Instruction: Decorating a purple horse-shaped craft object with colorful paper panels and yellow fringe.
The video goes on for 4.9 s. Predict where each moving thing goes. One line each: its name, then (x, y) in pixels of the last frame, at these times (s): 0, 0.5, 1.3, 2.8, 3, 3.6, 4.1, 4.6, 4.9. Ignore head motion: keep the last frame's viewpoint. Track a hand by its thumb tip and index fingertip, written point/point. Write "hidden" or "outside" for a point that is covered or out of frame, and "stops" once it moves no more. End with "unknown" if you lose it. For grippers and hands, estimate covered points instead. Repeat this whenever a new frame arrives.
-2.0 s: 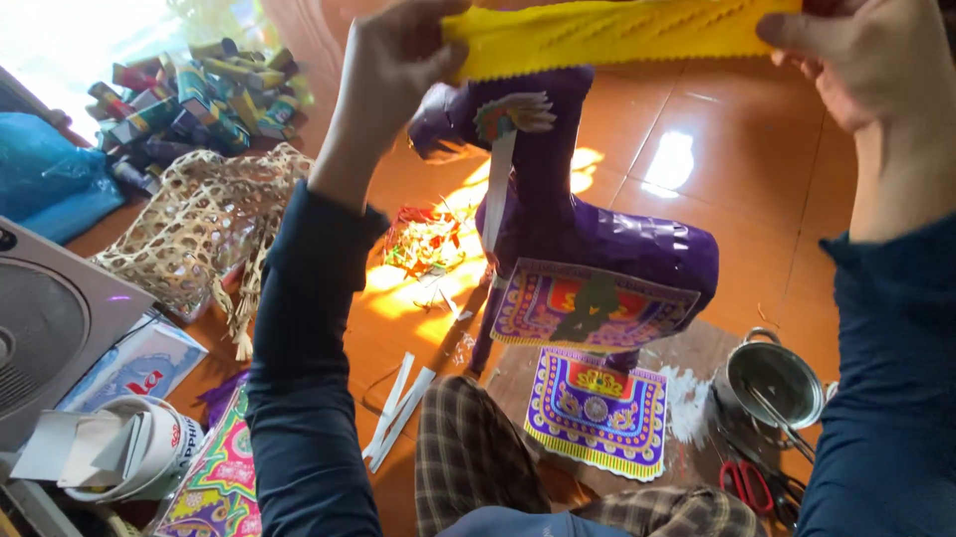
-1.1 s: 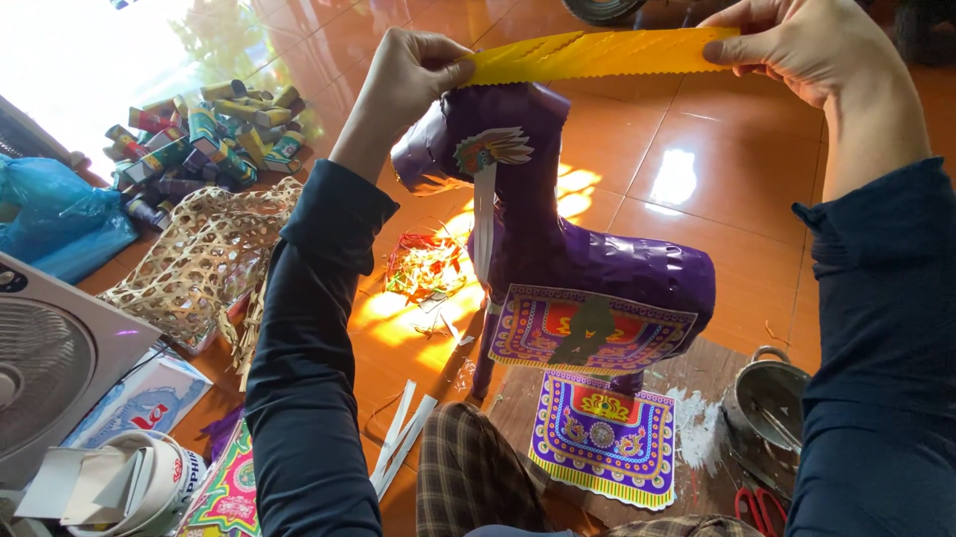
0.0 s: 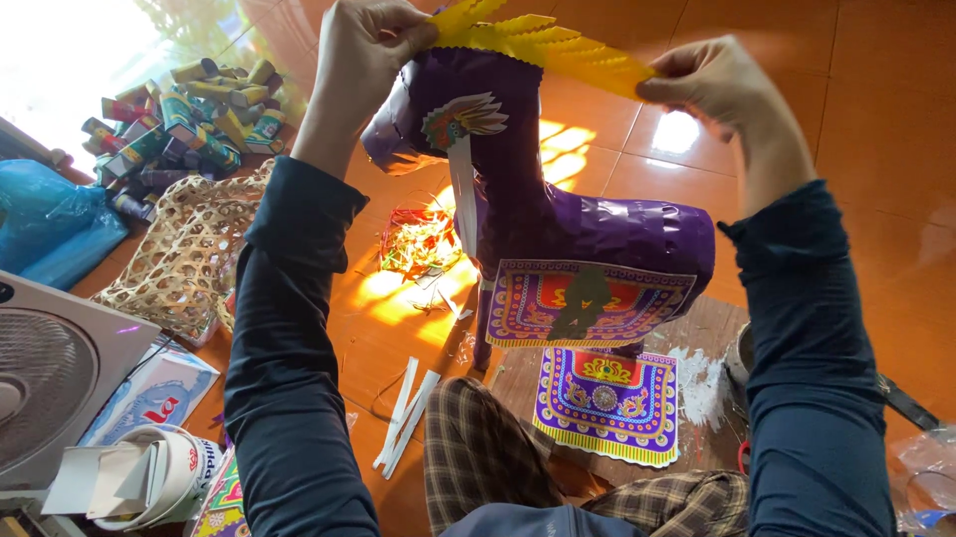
purple paper horse: (556, 231) (556, 231) (556, 231) (556, 231) (556, 231) (556, 231) (556, 231) (656, 301) (741, 324)
yellow paper fringe strip: (545, 45) (538, 53) (542, 58) (586, 55) (567, 44) (555, 204) stops
right hand: (642, 89)/(643, 73) (623, 121)/(623, 102) (559, 160)/(559, 150) (570, 164)/(571, 150) (569, 168)/(567, 154) (571, 311)/(575, 279) (615, 491)/(612, 474) (550, 444)/(549, 400) (591, 320)/(623, 299)

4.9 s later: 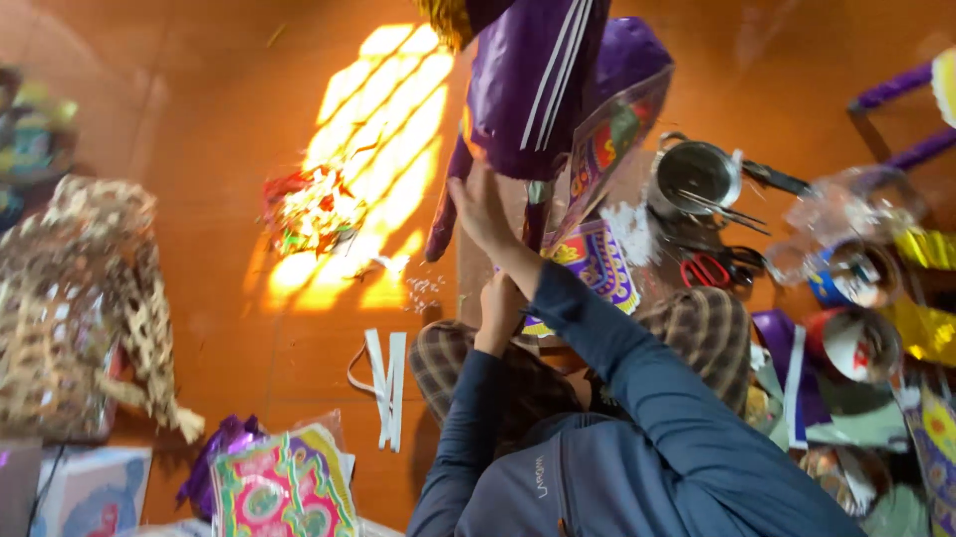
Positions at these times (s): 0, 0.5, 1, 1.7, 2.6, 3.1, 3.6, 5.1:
purple paper horse: (553, 90) (578, 100) (484, 154) (420, 215) (414, 192) (419, 174) (417, 175) (395, 190)
thin glue applicator stick: (721, 209) (721, 209) (721, 209) (721, 209) (721, 209) (721, 209) (681, 211) (523, 259)
left hand: (519, 297)/(517, 277) (454, 291)/(456, 283) (429, 277)/(383, 277) (421, 297)/(407, 297) (506, 221)/(505, 216) (496, 222)/(496, 219) (496, 209)/(496, 218) (481, 206)/(477, 203)
right hand: (446, 176)/(466, 142) (474, 188)/(489, 175) (574, 246)/(555, 221) (533, 225)/(534, 204) (514, 259)/(511, 245) (635, 236)/(644, 229) (678, 248)/(677, 244) (531, 280)/(525, 276)

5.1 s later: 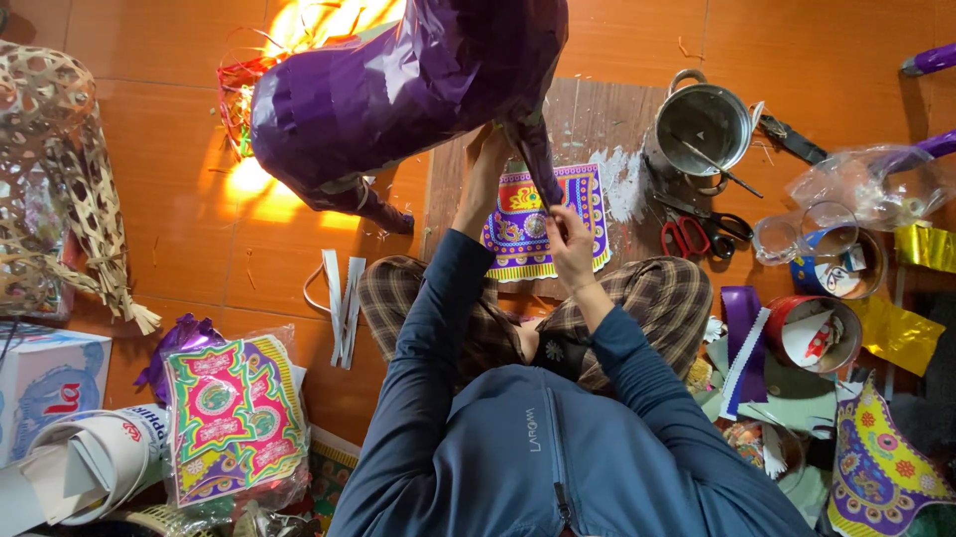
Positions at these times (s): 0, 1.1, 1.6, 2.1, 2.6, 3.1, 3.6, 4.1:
purple paper horse: (411, 90) (424, 96) (387, 143) (422, 124) (437, 93) (477, 117) (468, 113) (466, 119)
thin glue applicator stick: (544, 194) (697, 158) (732, 173) (732, 173) (732, 173) (732, 173) (716, 178) (674, 186)
left hand: (508, 123)/(501, 115) (515, 155)/(507, 135) (463, 231)/(457, 232) (405, 222)/(374, 204) (405, 227)/(396, 244) (537, 172)/(538, 137) (536, 162)/(534, 142) (548, 168)/(541, 157)
right hand: (545, 217)/(540, 210) (641, 163)/(648, 138) (540, 116)/(540, 103) (556, 138)/(567, 112) (563, 148)/(571, 104) (686, 196)/(687, 192) (711, 207)/(714, 202) (678, 217)/(665, 218)

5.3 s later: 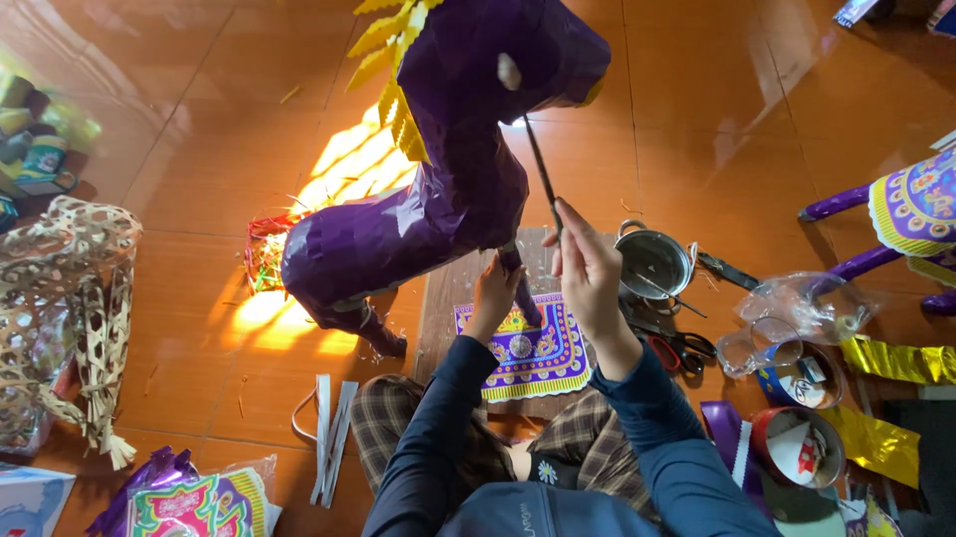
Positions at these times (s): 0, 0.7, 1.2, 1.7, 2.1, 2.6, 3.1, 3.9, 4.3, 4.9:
purple paper horse: (418, 216) (447, 211) (447, 211) (447, 211) (423, 224) (440, 210) (433, 207) (432, 208) (431, 212) (425, 212)
thin glue applicator stick: (539, 164) (652, 222) (658, 290) (631, 295) (610, 295) (439, 297) (365, 339) (384, 318) (514, 270) (526, 258)
left hand: (528, 265)/(510, 261) (493, 318)/(473, 284) (418, 358)/(412, 348) (385, 359)/(367, 348) (409, 338)/(365, 331) (407, 331)/(384, 324) (403, 330)/(374, 332) (401, 328)/(380, 324) (400, 329)/(376, 322) (401, 321)/(376, 316)
right hand: (566, 230)/(554, 200) (661, 277)/(662, 267) (651, 299)/(644, 295) (636, 322)/(631, 316) (613, 330)/(603, 326) (453, 334)/(455, 321) (375, 350)/(372, 353) (399, 331)/(395, 331) (509, 306)/(503, 303) (533, 287)/(532, 282)

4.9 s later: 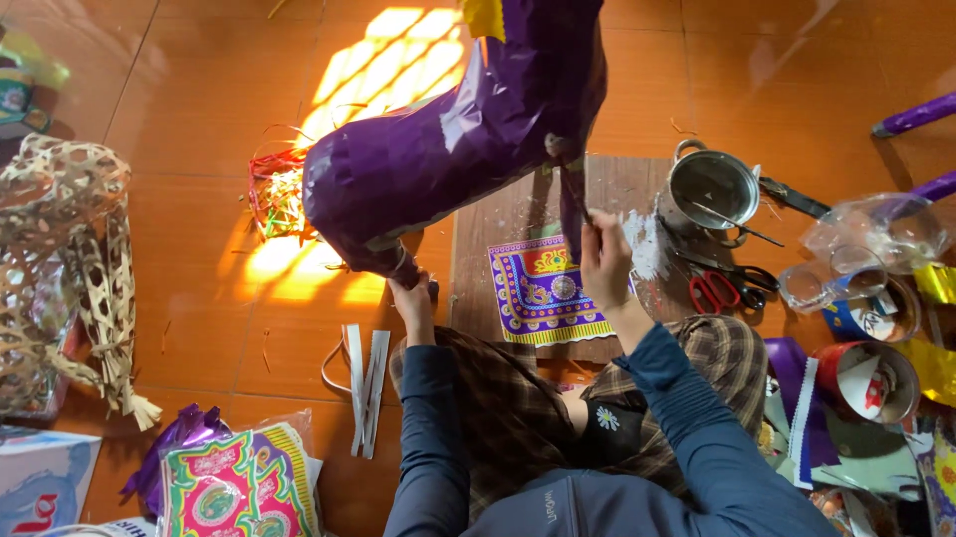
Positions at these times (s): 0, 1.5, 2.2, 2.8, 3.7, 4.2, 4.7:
purple paper horse: (463, 142) (454, 262) stops
purple patterned paper panel: (556, 286) (556, 286) (556, 286) (585, 307) (583, 307) (581, 308) (575, 324)
thin glue applicator stick: (574, 191) (707, 250) (630, 257) (740, 251) stops
left hand: (428, 265)/(401, 261) (577, 365)/(571, 317) (566, 372)/(555, 323) (544, 327)/(534, 332) (541, 322)/(533, 312) (539, 310)/(509, 304) (327, 432)/(315, 425)
right hand: (585, 223)/(582, 217) (709, 283)/(702, 275) (622, 260)/(616, 257) (652, 351)/(643, 327) (628, 300)/(615, 283) (652, 346)/(633, 321) (654, 406)/(631, 378)

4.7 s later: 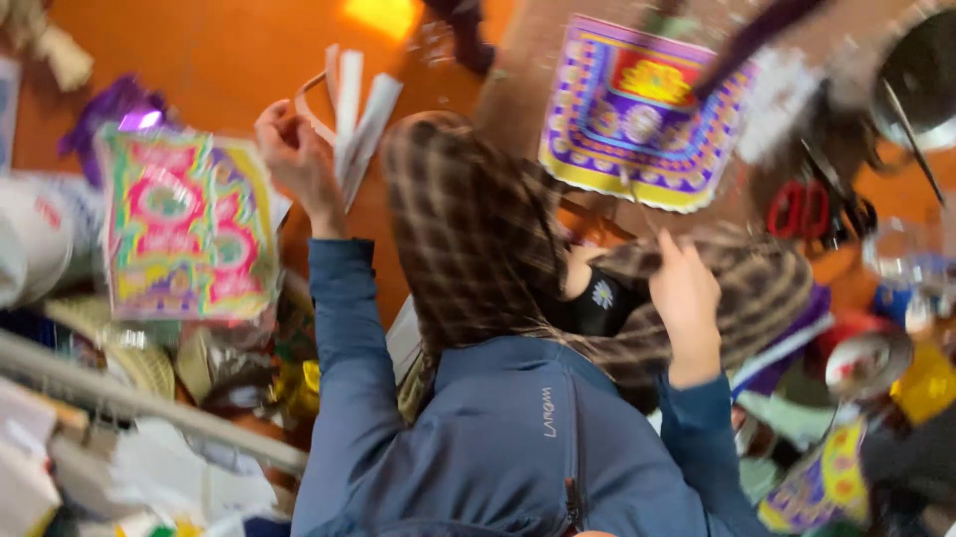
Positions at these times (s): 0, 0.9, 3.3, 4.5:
left hand: (302, 120)/(288, 105) (310, 72)/(302, 63) unknown
right hand: (667, 270)/(664, 232) (816, 238)/(845, 219) (680, 208)/(679, 193) (732, 253)/(733, 254)

